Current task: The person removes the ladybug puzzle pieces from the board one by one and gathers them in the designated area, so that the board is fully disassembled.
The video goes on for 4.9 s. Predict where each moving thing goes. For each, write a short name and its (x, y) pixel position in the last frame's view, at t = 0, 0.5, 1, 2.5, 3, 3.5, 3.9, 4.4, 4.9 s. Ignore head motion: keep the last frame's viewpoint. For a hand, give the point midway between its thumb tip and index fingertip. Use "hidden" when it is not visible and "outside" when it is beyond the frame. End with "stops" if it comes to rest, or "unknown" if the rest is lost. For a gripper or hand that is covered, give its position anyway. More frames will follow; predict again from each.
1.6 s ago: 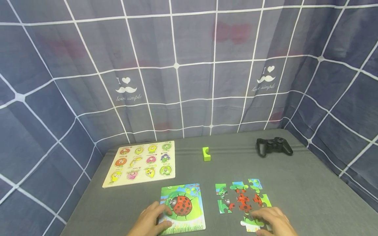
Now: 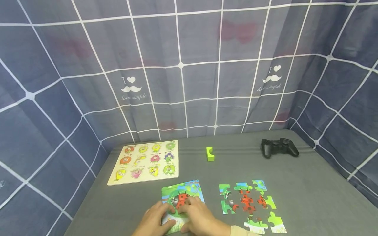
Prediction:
green and white corner jigsaw piece: (172, 222) (172, 222) (172, 220) (246, 219) (233, 228) stops
right hand: (177, 227) (176, 226) (173, 225) (251, 226) (238, 233) (237, 234) (237, 235) stops

